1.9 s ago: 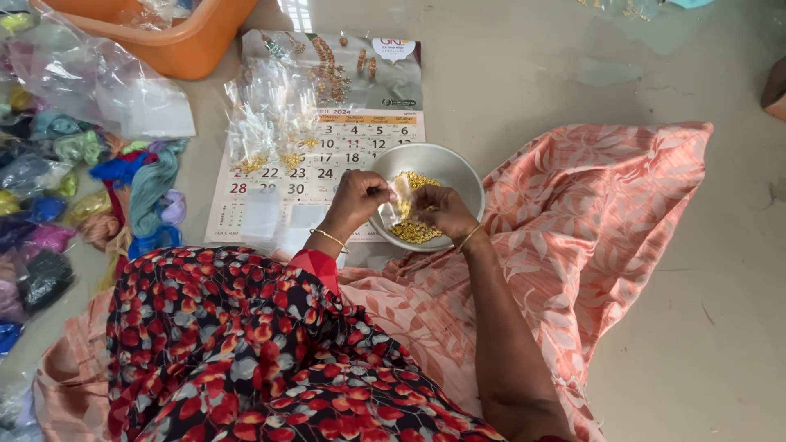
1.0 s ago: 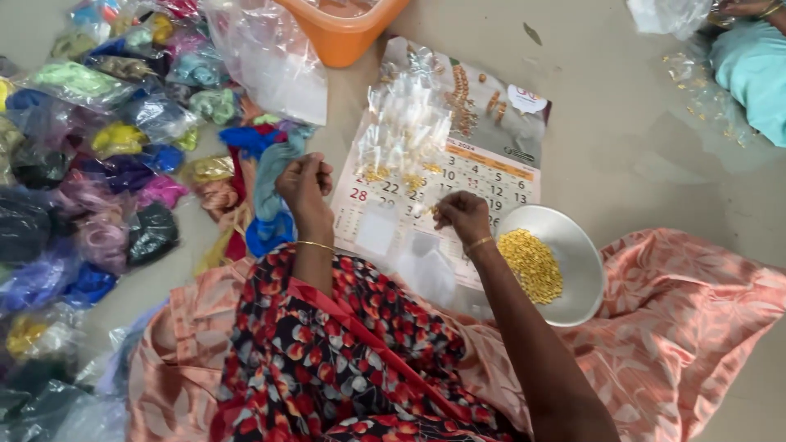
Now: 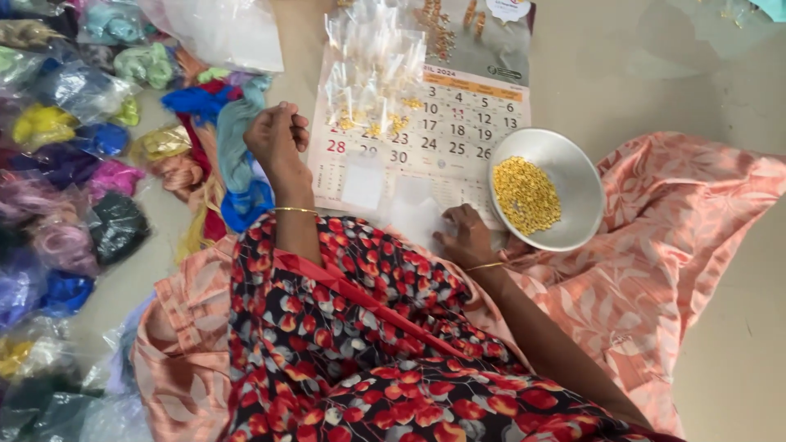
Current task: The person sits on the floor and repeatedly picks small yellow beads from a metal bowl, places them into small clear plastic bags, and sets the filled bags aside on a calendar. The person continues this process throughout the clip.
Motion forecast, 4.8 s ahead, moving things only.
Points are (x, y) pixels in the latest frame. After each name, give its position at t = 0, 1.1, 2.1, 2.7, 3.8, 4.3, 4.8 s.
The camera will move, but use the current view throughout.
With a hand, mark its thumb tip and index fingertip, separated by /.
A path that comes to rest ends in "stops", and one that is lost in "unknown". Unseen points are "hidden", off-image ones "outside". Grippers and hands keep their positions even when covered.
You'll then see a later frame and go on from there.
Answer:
small clear plastic bag: hidden (437, 241) (442, 250) (444, 261) (446, 259) (456, 261) (490, 205)
left hand: (285, 103)/(294, 109) (431, 242)/(430, 246) (426, 240)/(432, 243) (443, 243)/(435, 246) (431, 255)/(438, 248) (439, 238)/(454, 233) (481, 197)/(488, 198)
right hand: (434, 234)/(444, 212) (456, 241)/(456, 236) (455, 236)/(457, 255) (446, 250)/(465, 258) (454, 244)/(463, 249) (490, 220)/(487, 195) (478, 209)/(475, 204)

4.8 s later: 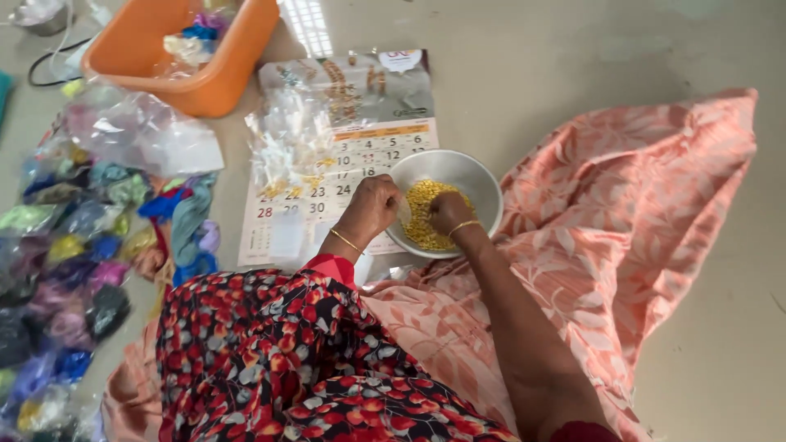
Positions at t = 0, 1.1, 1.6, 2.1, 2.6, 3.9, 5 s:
small clear plastic bag: (400, 206) (438, 203) (424, 212) (373, 201) (363, 134) hidden hidden
pile of bead-filled clear bags: (292, 141) (292, 141) (292, 141) (292, 141) (292, 141) (295, 123) (276, 110)
stack of empty plastic bags: (286, 235) (286, 235) (286, 235) (286, 235) (285, 217) (280, 214) (275, 207)
left hand: (390, 201)/(395, 200) (432, 203)/(428, 198) (419, 201)/(419, 200) (325, 244)/(319, 235) (357, 253)/(352, 239) (363, 245)/(357, 237) (363, 247)/(357, 238)
right hand: (432, 216)/(428, 212) (445, 192)/(448, 177) (433, 212)/(430, 207) (377, 197)/(377, 197) (369, 139)/(368, 137) (319, 184)/(352, 123) (290, 181)/(276, 168)

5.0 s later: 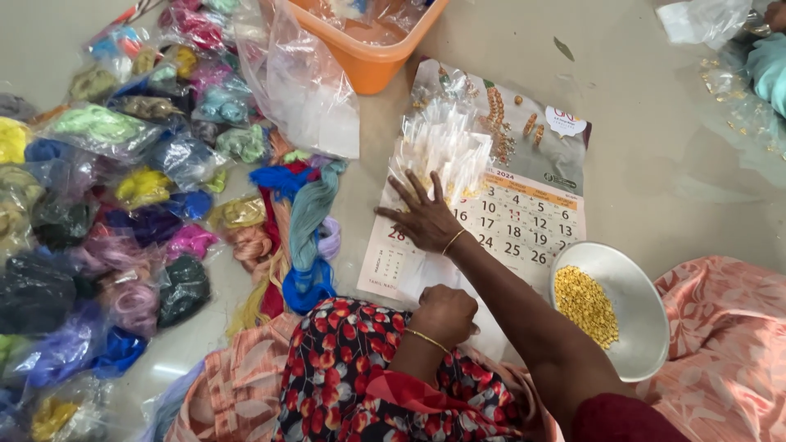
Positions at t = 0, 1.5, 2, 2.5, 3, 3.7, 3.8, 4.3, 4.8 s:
small clear plastic bag: hidden hidden (477, 320) (469, 316) (486, 338) (486, 339) (486, 343) (494, 337) (487, 341)
pile of bead-filled clear bags: (440, 153) (458, 158) stops
stack of empty plastic bags: (427, 276) (451, 298) (443, 292) (457, 308) stops
left hand: (476, 334)/(463, 317) (440, 285)/(425, 283) (442, 307)/(434, 293) (456, 313)/(451, 306) (478, 329)/(478, 336) (475, 331)/(477, 333) (476, 330)/(476, 333) (494, 337)/(473, 346) (485, 349)/(474, 346)
right hand: (395, 223)/(382, 201) (505, 334)/(508, 307) (489, 333)/(496, 327) (491, 319)/(486, 317) (499, 321)/(498, 326) (497, 332)/(497, 348) (500, 334)/(494, 343) (511, 335)/(505, 316) (497, 335)/(490, 330)

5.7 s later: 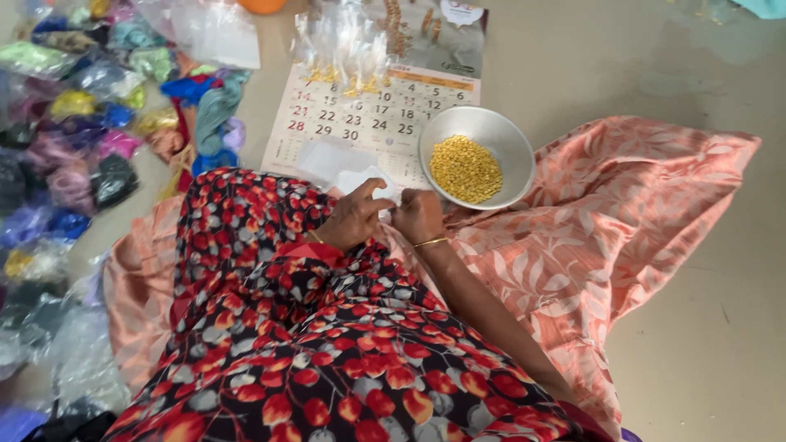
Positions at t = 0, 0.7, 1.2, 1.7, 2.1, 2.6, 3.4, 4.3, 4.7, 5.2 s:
small clear plastic bag: (388, 211) (390, 205) (394, 208) (393, 205) (395, 207) (402, 203) (454, 166) (461, 168) (468, 170) (470, 169)
left hand: (379, 210)/(387, 201) (373, 191)/(379, 178) (393, 197)/(376, 182) (384, 199)/(389, 195) (384, 194)/(390, 191) (399, 181)/(406, 178) (443, 166)/(447, 162) (456, 179)/(458, 160) (462, 179)/(458, 164) (469, 165)/(460, 163)
right hand: (395, 201)/(400, 205) (389, 199)/(392, 194) (395, 207)/(400, 197) (399, 201)/(407, 190) (435, 182)/(436, 180) (447, 206)/(452, 191) (496, 160)/(488, 154) (485, 162)/(486, 147) (481, 158)/(490, 149) (477, 178)/(476, 159)

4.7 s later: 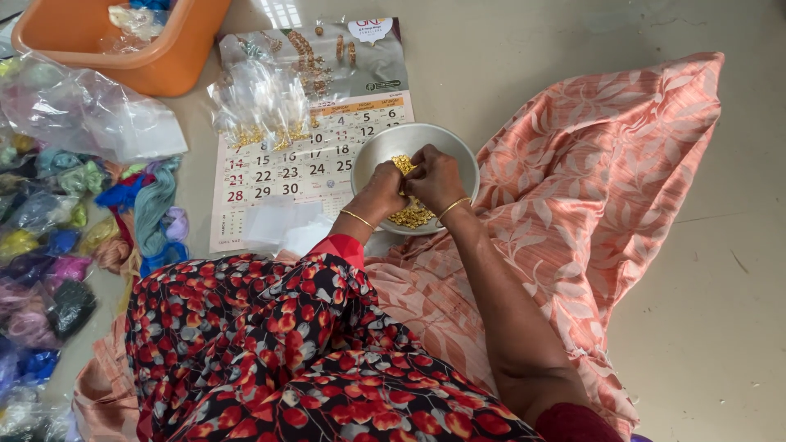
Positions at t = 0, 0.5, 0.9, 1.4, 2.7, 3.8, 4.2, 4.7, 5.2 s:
small clear plastic bag: (407, 190) (407, 189) (385, 202) (321, 165) hidden hidden hidden hidden hidden
small clear plastic bag: hidden hidden hidden hidden (372, 240) (349, 258) (350, 262) (348, 261) (346, 267)
left hand: (407, 199)/(399, 185) (405, 185)/(396, 186) (360, 201)/(358, 197) (196, 170)/(203, 176) (308, 204)/(302, 206) (341, 258)/(340, 247) (328, 257)/(333, 251) (338, 262)/(342, 265) (340, 263)/(333, 270)
right hand: (410, 177)/(416, 165) (416, 196)/(409, 178) (406, 200)/(399, 200) (326, 161)/(323, 160) (379, 244)/(381, 232) (359, 257)/(357, 256) (362, 258)/(365, 264) (353, 257)/(365, 270) (351, 253)/(349, 242)

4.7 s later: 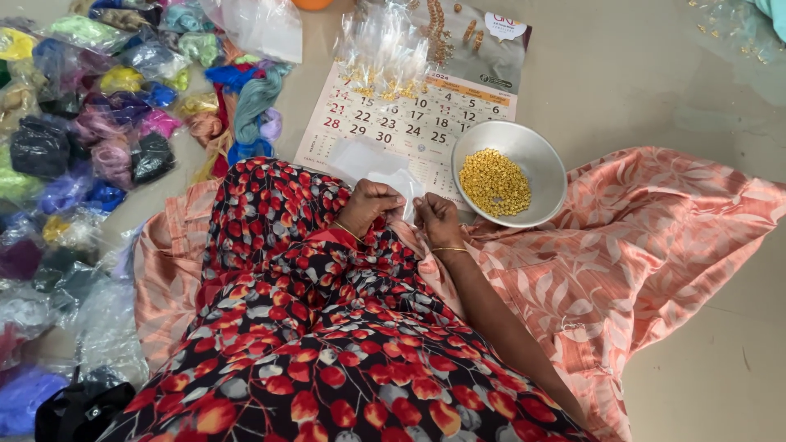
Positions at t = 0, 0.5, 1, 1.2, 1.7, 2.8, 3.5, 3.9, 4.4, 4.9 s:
small clear plastic bag: (409, 203) (410, 206) (409, 211) (419, 215) (414, 218) (413, 205) (411, 212) (410, 217) (405, 209) (432, 187)
left hand: (402, 200)/(404, 204) (406, 200)/(396, 204) (409, 208)/(392, 206) (420, 216)/(405, 210) (417, 216)/(405, 208) (398, 191)/(398, 194) (403, 203)/(406, 197) (404, 207)/(410, 200) (394, 198)/(407, 187) (425, 176)/(434, 170)
right hand: (414, 201)/(419, 217) (422, 195)/(419, 186) (421, 204)/(419, 195) (428, 210)/(424, 206) (419, 207)/(424, 200) (413, 217)/(414, 217) (415, 208)/(425, 217) (415, 206)/(424, 216) (477, 202)/(486, 194) (458, 213)/(461, 205)

